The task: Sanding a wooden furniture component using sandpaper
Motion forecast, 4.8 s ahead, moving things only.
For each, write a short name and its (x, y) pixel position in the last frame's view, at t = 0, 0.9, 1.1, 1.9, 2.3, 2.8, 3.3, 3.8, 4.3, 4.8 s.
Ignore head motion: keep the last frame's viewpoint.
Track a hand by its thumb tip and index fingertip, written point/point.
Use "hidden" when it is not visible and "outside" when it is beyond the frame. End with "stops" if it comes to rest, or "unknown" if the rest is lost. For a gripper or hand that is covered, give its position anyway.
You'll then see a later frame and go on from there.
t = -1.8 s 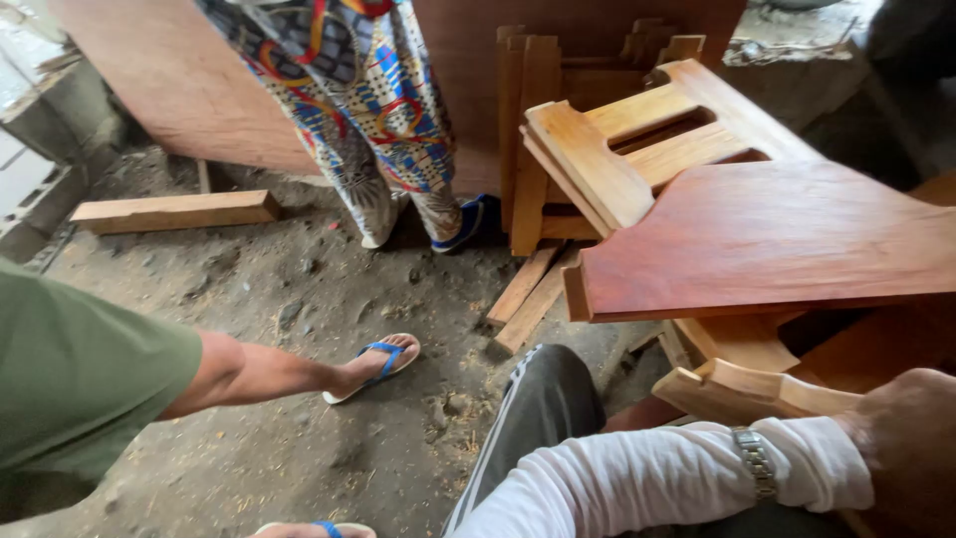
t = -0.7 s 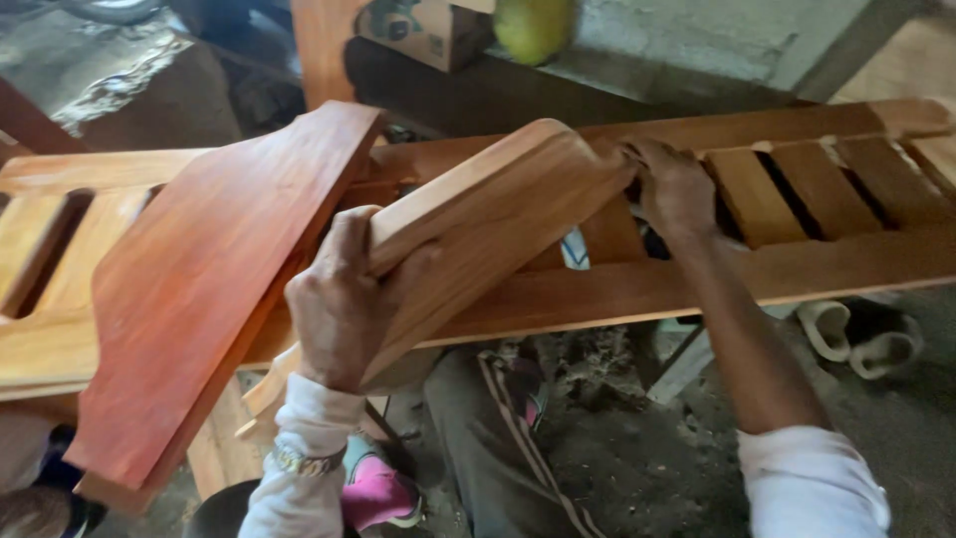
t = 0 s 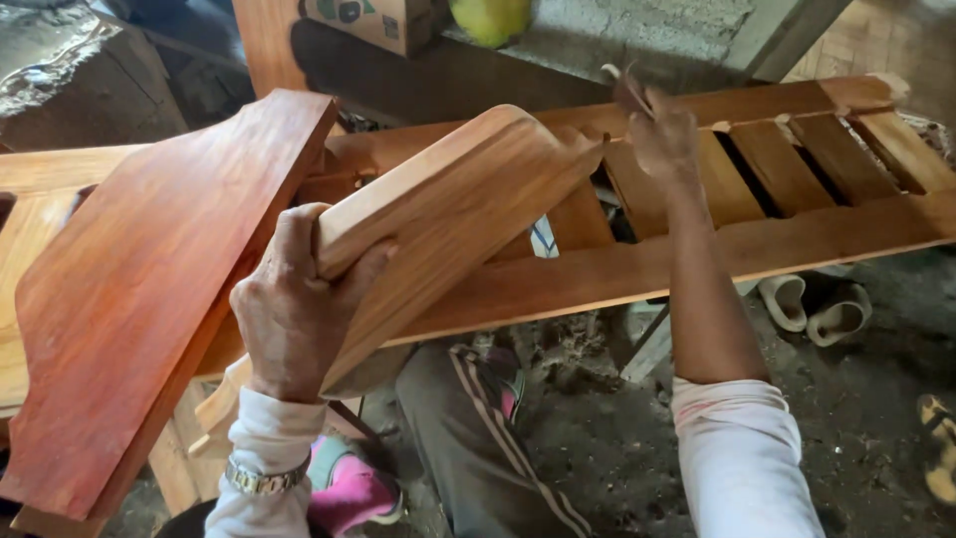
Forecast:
folded dark-red sandpaper: (627, 90) (594, 120) (598, 139) (584, 128) (577, 140) (597, 146) (600, 141) (583, 143) stops
right hand: (635, 120)/(630, 116) (613, 145)/(594, 139) (602, 150)/(597, 142) (608, 140)/(575, 117) (603, 151)/(574, 131) (599, 145)/(586, 138) (605, 155)/(590, 129) (608, 155)/(581, 131) (600, 154)/(582, 132) (596, 148)/(571, 126)

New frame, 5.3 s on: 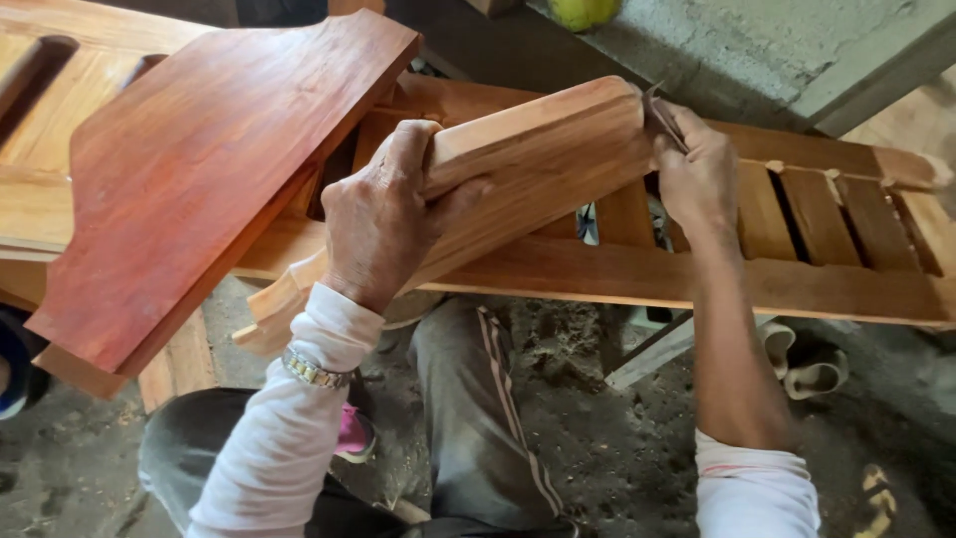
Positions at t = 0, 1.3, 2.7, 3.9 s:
shaped light-brown wooden panel: (500, 176) (501, 180) (487, 195) (488, 204)
folded dark-red sandpaper: (662, 117) (658, 138) (641, 100) (541, 104)
right hand: (664, 140)/(644, 104) (648, 135)/(638, 109) (671, 146)/(652, 82) (630, 143)/(556, 88)

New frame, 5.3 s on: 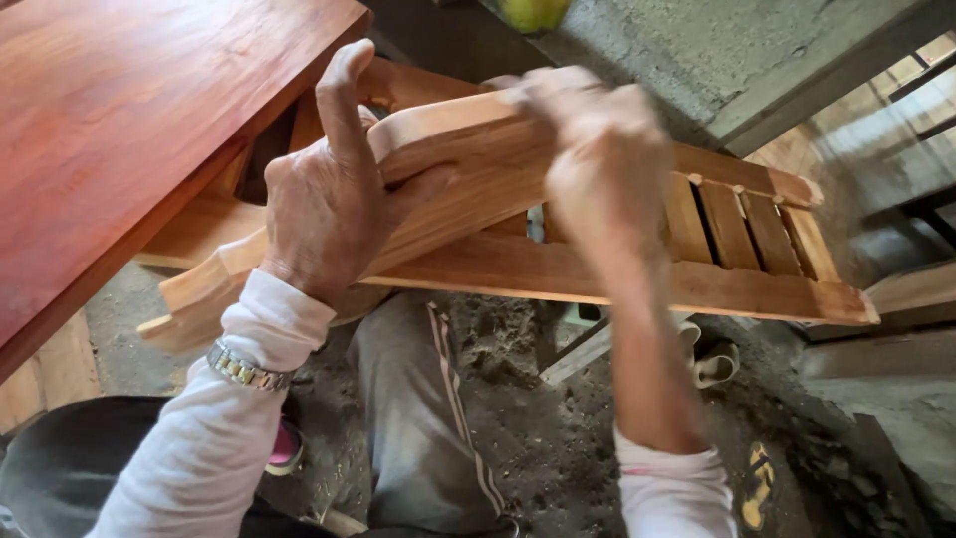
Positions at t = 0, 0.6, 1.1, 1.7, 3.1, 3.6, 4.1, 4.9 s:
shaped light-brown wooden panel: (426, 191) (425, 210) (439, 179) (414, 197) (447, 180) (427, 180) (422, 200) (406, 215)
folded dark-red sandpaper: (511, 93) (396, 148) (705, 44) (634, 36) (637, 28) (630, 29) (356, 267) (275, 313)
left hand: (461, 169)/(354, 52) (441, 166)/(357, 57) (408, 198)/(365, 110) (575, 131)/(581, 86) (232, 316)/(101, 261) (271, 313)/(237, 251) (306, 344)/(274, 295) (317, 347)/(264, 303)
right hand: (591, 137)/(529, 80) (492, 151)/(425, 106) (686, 46)/(719, 18) (636, 64)/(609, 50) (626, 48)/(631, 54) (616, 48)/(611, 47) (388, 258)/(357, 223) (329, 315)/(279, 296)

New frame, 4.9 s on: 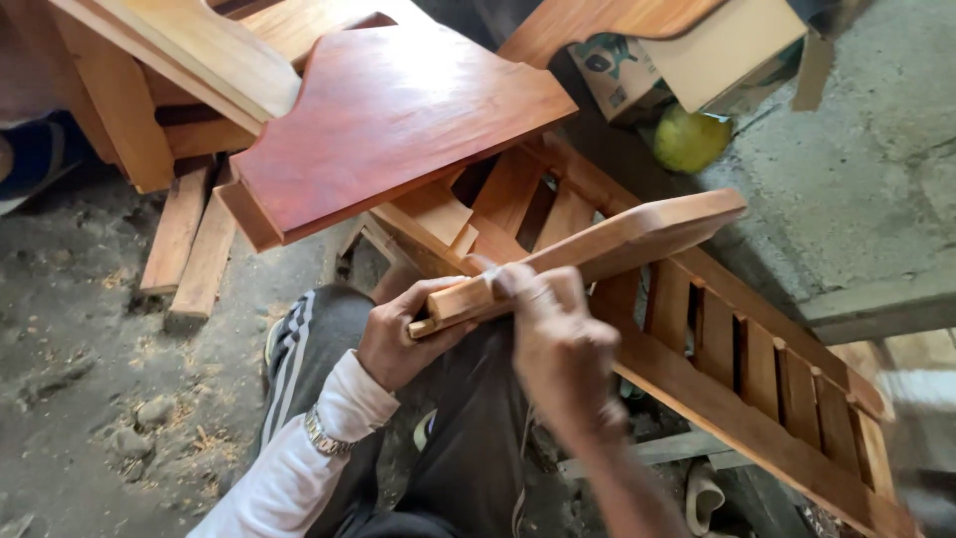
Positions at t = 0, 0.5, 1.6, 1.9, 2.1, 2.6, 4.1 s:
shaped light-brown wooden panel: (597, 254) (603, 258) (606, 249) (614, 245) (612, 250) (621, 243) (562, 251)
folded dark-red sandpaper: (493, 278) (547, 265) (489, 275) (564, 240) (502, 277) (534, 248) (732, 244)
left hand: (479, 320)/(465, 271) (481, 329)/(472, 277) (471, 327)/(462, 284) (474, 326)/(464, 283) (472, 326)/(459, 282) (477, 321)/(463, 273) (445, 326)/(434, 299)
right hand: (524, 296)/(506, 267) (568, 296)/(544, 267) (511, 283)/(511, 268) (558, 268)/(560, 249) (505, 288)/(510, 268) (545, 271)/(533, 255) (722, 237)/(737, 227)

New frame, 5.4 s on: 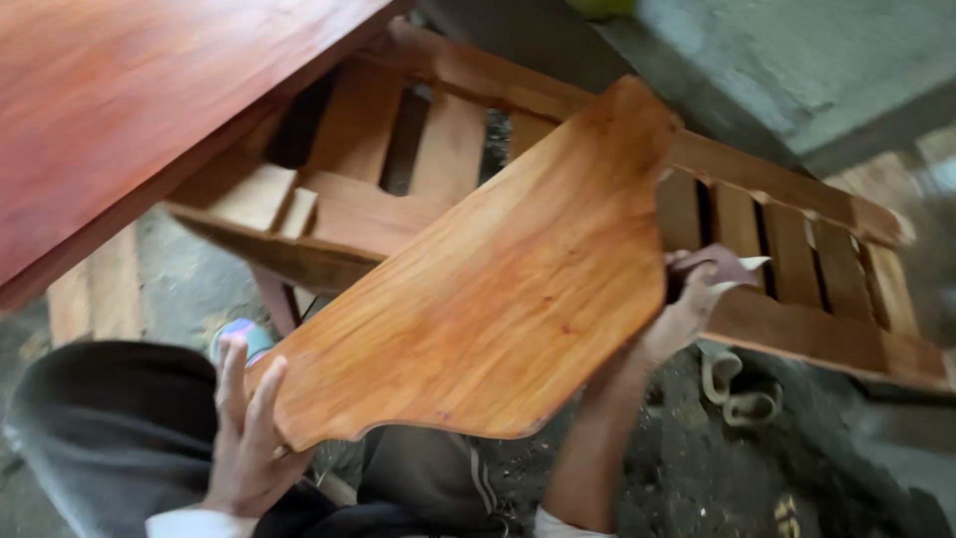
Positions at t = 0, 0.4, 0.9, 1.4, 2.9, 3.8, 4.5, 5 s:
shaped light-brown wooden panel: (500, 291) (497, 270) (468, 248) (473, 246) (484, 227) (483, 226) (461, 234) (460, 241)
folded dark-red sandpaper: (720, 269) (680, 213) (525, 171) (439, 206) (365, 232) (295, 288) (435, 195) (450, 182)
left hand: (323, 436)/(282, 371) (349, 394)/(295, 338) (322, 370)/(231, 269) (304, 308)/(270, 253) (273, 274)/(286, 252) (266, 271)/(283, 251) stops
right hand: (702, 263)/(688, 267) (671, 206)/(666, 213) (536, 176)/(531, 155) (435, 204)/(445, 162) (368, 245)/(350, 226) (289, 314)/(258, 267) (410, 205)/(395, 187) (444, 196)/(413, 171)

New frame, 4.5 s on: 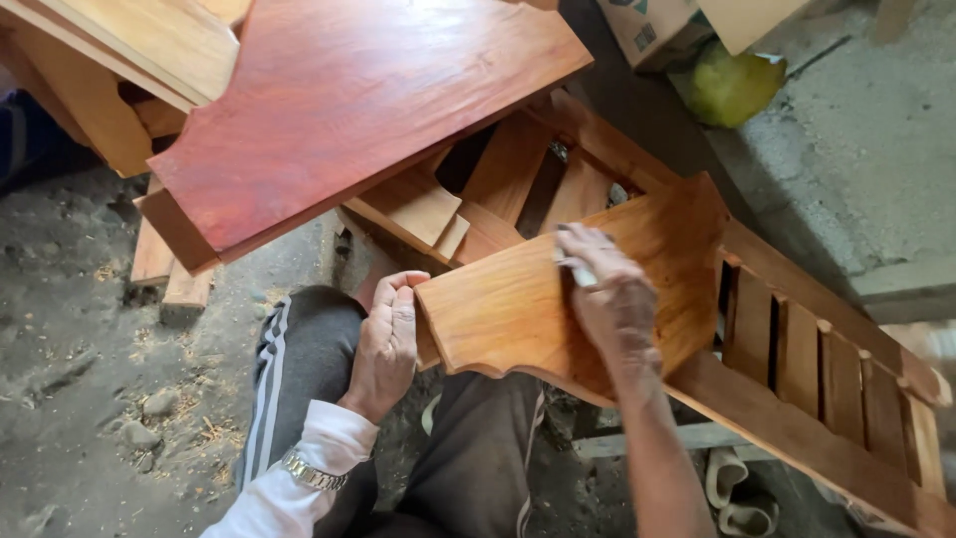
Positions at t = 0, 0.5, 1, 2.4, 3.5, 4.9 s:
folded dark-red sandpaper: (575, 260) (590, 252) (592, 249) (576, 291) (617, 291) (608, 327)
left hand: (399, 286)/(422, 277) (400, 284)/(423, 276) (401, 288)/(425, 277) (404, 283)/(428, 276) (421, 294)/(452, 319) (436, 349)/(440, 338)
right hand: (547, 261)/(540, 242) (577, 260)/(560, 233) (580, 252)/(570, 234) (553, 321)/(548, 286) (627, 303)/(601, 286) (590, 341)/(584, 313)

